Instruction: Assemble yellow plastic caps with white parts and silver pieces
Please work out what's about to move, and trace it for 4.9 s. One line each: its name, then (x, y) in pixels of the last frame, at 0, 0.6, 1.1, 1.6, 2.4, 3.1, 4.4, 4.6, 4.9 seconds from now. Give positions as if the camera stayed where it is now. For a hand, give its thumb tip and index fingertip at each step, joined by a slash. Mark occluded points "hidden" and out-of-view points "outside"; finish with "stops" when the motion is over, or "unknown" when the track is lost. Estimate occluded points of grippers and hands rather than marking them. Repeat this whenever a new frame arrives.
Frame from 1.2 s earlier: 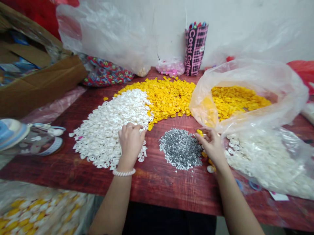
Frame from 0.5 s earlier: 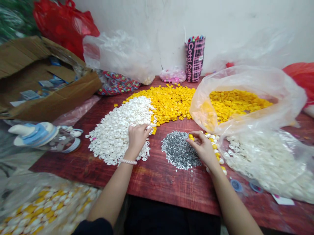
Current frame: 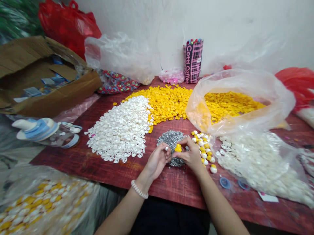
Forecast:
yellow plastic cap: (178, 149) (172, 144) (172, 151) (173, 142) (180, 154) (179, 153) (169, 150) (166, 150) (168, 153)
white plastic ring part: (167, 149) (157, 151) (164, 149) (169, 143) (174, 150) (178, 157) hidden hidden hidden
left hand: (167, 145)/(167, 150) (157, 147)/(163, 152) (164, 143)/(172, 151) (169, 136)/(178, 150) (178, 150)/(187, 150) (178, 150)/(184, 151) (172, 156)/(169, 149) (170, 154)/(168, 149) (175, 160)/(169, 155)
right hand: (172, 152)/(178, 146) (171, 149)/(172, 142) (169, 156)/(170, 146) (171, 146)/(171, 138) (177, 158)/(180, 151) (223, 144)/(221, 144) (175, 155)/(173, 150) (173, 158)/(169, 149) (172, 160)/(169, 152)

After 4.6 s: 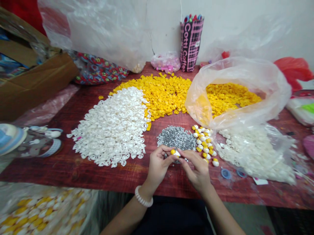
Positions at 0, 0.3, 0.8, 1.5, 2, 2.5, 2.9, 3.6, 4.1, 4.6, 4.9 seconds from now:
yellow plastic cap: hidden hidden hidden (152, 128) (151, 129) (165, 149) (163, 145) (174, 148) (176, 149) (175, 148) (173, 148)
left hand: (177, 156)/(174, 151) (183, 162)/(176, 156) (149, 130)/(146, 129) (151, 131)/(149, 130) (146, 138)/(147, 136) (163, 148)/(166, 146) (162, 144)/(164, 144) (172, 147)/(175, 146) (174, 146)/(176, 146) (174, 146)/(176, 146) (171, 145)/(174, 146)
right hand: (181, 161)/(177, 153) (180, 162)/(177, 155) (212, 148)/(214, 141) (159, 138)/(155, 135) (151, 129)/(152, 127) (169, 147)/(172, 148) (178, 144)/(178, 145) (179, 143)/(178, 144) (179, 145)/(177, 145) (186, 145)/(180, 141) (203, 129)/(195, 124)

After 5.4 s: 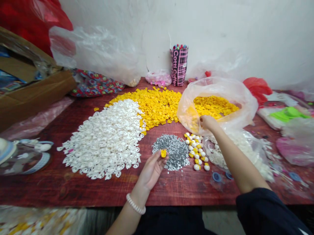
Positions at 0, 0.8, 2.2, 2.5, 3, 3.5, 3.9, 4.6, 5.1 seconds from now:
yellow plastic cap: (163, 153) (168, 153) (165, 148) (161, 142) (162, 139) (170, 144) (171, 147) (179, 152) (182, 154)
yellow plastic half shell: hidden hidden (193, 125) (163, 164) (161, 162) (171, 148) (172, 150) hidden hidden
left hand: (162, 152)/(164, 152) (166, 151)/(168, 151) (163, 148)/(165, 147) (158, 142)/(162, 142) (159, 139)/(161, 138) (169, 147)/(169, 144) (170, 147)/(170, 146) (177, 151)/(173, 148) (148, 136)/(146, 135)
right hand: (201, 122)/(200, 122) (203, 122)/(203, 121) (194, 129)/(194, 126) (165, 162)/(161, 161) (169, 168)/(160, 161) (177, 149)/(171, 141) (176, 154)/(170, 145) (178, 158)/(176, 149) (182, 158)/(181, 151)

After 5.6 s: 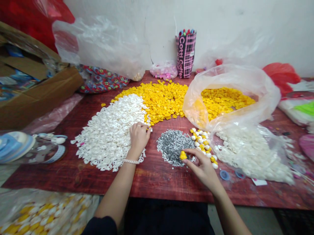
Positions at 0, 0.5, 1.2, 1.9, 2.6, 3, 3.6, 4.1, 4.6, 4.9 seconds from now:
yellow plastic cap: (183, 155) (182, 145) (185, 150) (189, 155) (181, 152) (179, 147) (180, 139) (186, 155) (186, 155) hidden
white plastic ring part: (150, 129) (178, 144) (182, 149) (186, 155) (181, 154) (178, 149) (180, 142) hidden hidden hidden
white plastic dome part: hidden hidden hidden hidden hidden (220, 136) (176, 163) (190, 156) (190, 157) hidden
left hand: (151, 129)/(150, 130) (181, 147)/(181, 140) (183, 152)/(182, 147) (187, 157)/(185, 154) (179, 151)/(182, 148) (176, 146)/(178, 145) (177, 139)/(180, 138) (190, 162)/(186, 151) (193, 160)/(189, 156) (166, 130)/(164, 127)
right hand: (184, 159)/(183, 151) (183, 150)/(185, 140) (186, 155)/(186, 146) (190, 159)/(194, 154) (220, 145)/(218, 143) (219, 142)/(218, 140) (177, 169)/(174, 161) (193, 155)/(191, 152) (191, 160)/(190, 156) (205, 146)/(206, 140)

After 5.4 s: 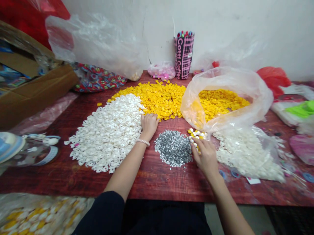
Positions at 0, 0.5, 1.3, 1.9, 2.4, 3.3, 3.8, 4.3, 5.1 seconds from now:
yellow plastic cap: hidden (161, 138) (170, 149) (175, 150) (172, 148) (179, 151) (176, 149) (172, 142) (169, 139)
yellow plastic half shell: hidden hidden hidden hidden hidden hidden hidden (205, 113) (165, 156)
left hand: (159, 119)/(158, 117) (163, 141)/(161, 139) (168, 148)/(169, 146) (171, 148)/(173, 148) (173, 149)/(175, 144) (177, 148)/(180, 149) (174, 147)/(177, 146) (169, 141)/(172, 140) (167, 138)/(169, 139)
right hand: (192, 146)/(190, 139) (174, 149)/(173, 149) (178, 148)/(177, 147) (178, 148)/(177, 147) (183, 146)/(182, 146) (188, 153)/(181, 144) (206, 117)/(203, 116) (205, 116)/(204, 113) (167, 161)/(162, 153)

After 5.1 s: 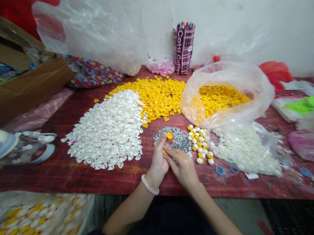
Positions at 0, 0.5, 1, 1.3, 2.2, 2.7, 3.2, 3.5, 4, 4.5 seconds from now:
yellow plastic cap: (169, 136) (173, 139) (175, 143) (176, 146) (184, 147) (188, 151) (186, 154) (186, 157) (188, 155) (184, 156)
yellow plastic half shell: (165, 153) (174, 143) (176, 146) (177, 149) hidden hidden hidden hidden hidden hidden
left hand: (167, 135)/(169, 136) (172, 142)/(171, 137) (175, 144)/(175, 140) (176, 145)/(177, 142) (183, 149)/(182, 143) (185, 150)/(186, 146) (185, 158)/(185, 152) (186, 160)/(181, 161) (190, 164)/(186, 153) (186, 163)/(180, 147)
right hand: (167, 157)/(162, 150) (180, 144)/(174, 137) (181, 147)/(174, 140) (182, 150)/(175, 142) (185, 153)/(183, 144) (186, 156)/(185, 149) (187, 159)/(183, 152) (186, 162)/(180, 157) (190, 159)/(178, 150) (189, 158)/(184, 153)

